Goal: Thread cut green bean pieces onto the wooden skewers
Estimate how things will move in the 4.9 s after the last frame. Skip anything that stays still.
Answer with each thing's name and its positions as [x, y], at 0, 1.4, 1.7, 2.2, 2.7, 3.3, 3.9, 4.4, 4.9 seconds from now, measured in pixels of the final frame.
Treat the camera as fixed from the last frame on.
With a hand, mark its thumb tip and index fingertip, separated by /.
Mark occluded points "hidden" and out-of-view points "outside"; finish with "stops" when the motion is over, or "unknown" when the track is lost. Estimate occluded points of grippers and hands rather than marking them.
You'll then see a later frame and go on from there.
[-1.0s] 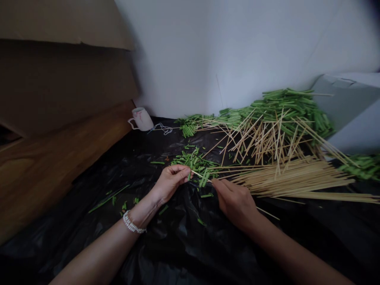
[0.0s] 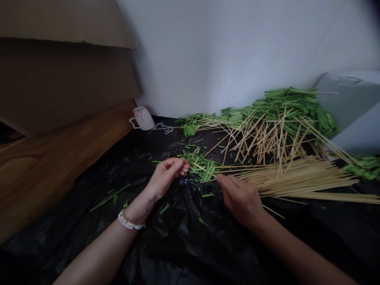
short green bean piece: hidden hidden hidden hidden [186, 160] [186, 160] [190, 162] [190, 165] [191, 170]
left hand: [184, 161]/[188, 164] [186, 166]/[185, 166] [187, 171]/[185, 168] [187, 168]/[184, 166] [185, 165]/[185, 161] [188, 167]/[190, 160] [191, 170]/[194, 165] [190, 167]/[193, 168] [193, 170]/[195, 173]

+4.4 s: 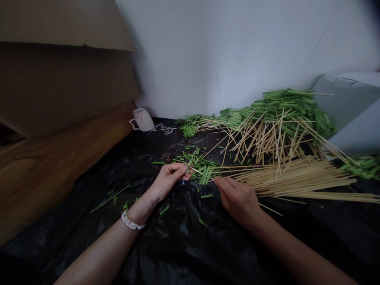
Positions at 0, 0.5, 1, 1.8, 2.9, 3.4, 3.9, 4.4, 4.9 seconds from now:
left hand: [190, 168]/[193, 169] [193, 171]/[194, 174] [176, 161]/[179, 162] [191, 172]/[191, 173] [187, 168]/[185, 169] [188, 169]/[187, 167] [188, 168]/[190, 166] [189, 169]/[189, 167] [192, 173]/[191, 172]

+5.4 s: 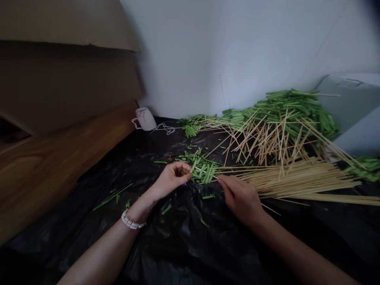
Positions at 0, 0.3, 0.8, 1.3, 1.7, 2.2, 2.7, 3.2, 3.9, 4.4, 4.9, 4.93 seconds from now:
short green bean piece: hidden hidden [188, 161] [193, 168] [195, 171] hidden hidden hidden hidden hidden hidden hidden
cut green bean piece: [160, 162] [160, 162] [160, 162] [160, 162] [160, 162] [166, 160] [171, 157] [176, 155] [191, 168] stops
left hand: [196, 176]/[191, 173] [190, 173]/[191, 165] [188, 164]/[189, 161] [194, 171]/[193, 169] [196, 175]/[194, 174] [180, 159]/[182, 159] [160, 164]/[164, 162] [177, 158]/[177, 155] [191, 169]/[193, 167] stops

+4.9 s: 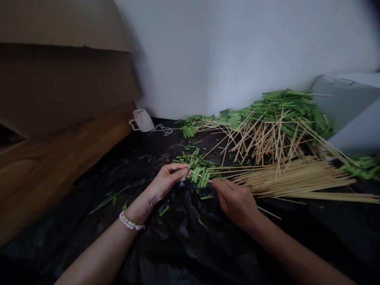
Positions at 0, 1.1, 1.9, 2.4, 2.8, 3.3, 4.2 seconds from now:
left hand: [189, 171]/[191, 167] [192, 174]/[191, 173] [180, 161]/[182, 160] [171, 166]/[171, 169] [172, 172]/[171, 171] [172, 165]/[171, 168] [188, 155]/[186, 153]

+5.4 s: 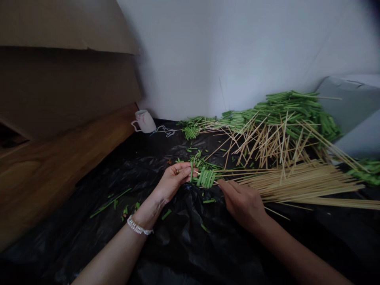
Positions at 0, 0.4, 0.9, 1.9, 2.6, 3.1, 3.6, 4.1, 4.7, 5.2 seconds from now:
wooden skewer threaded with green beans: [208, 178] [208, 179] [208, 178] [207, 179] [207, 181] [206, 179] [206, 180] [206, 180] [206, 179] [219, 166]
thin green bean piece: [192, 171] [193, 172] [193, 172] [193, 172] [196, 169] [196, 171] [198, 177] [198, 177] [199, 178] hidden
left hand: [194, 169]/[193, 166] [194, 170]/[194, 167] [195, 171]/[195, 168] [195, 171]/[195, 167] [197, 173]/[197, 170] [195, 172]/[194, 171] [197, 173]/[196, 174] [198, 174]/[197, 175] [200, 176]/[197, 177] [199, 172]/[200, 170]
right hand: [225, 189]/[217, 183] [225, 188]/[217, 183] [225, 188]/[217, 183] [224, 189]/[217, 184] [224, 191]/[217, 189] [222, 190]/[215, 186] [223, 191]/[214, 188] [223, 191]/[215, 190] [225, 192]/[217, 191] [233, 178]/[226, 175]

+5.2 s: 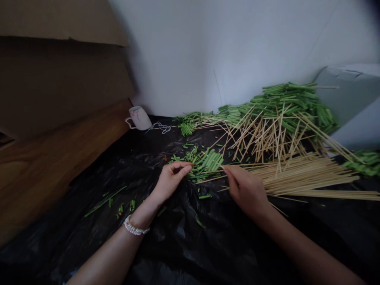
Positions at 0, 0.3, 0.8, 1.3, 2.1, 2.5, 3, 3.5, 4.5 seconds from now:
wooden skewer threaded with green beans: [214, 162] [217, 158] [217, 158] [217, 158] [216, 159] [215, 160] [204, 173] [197, 184] [206, 171]
left hand: [194, 169]/[195, 166] [196, 178]/[197, 173] [180, 165]/[181, 162] [191, 176]/[192, 166] [180, 165]/[182, 163] [181, 166]/[181, 166] [188, 175]/[186, 160] [177, 163]/[176, 156] [170, 149]/[173, 153]
right hand: [228, 174]/[221, 170] [230, 170]/[225, 165] [230, 169]/[226, 165] [231, 169]/[226, 165] [230, 170]/[224, 167] [229, 172]/[224, 168] [222, 182]/[216, 179] [219, 193]/[208, 188] [228, 178]/[217, 170]

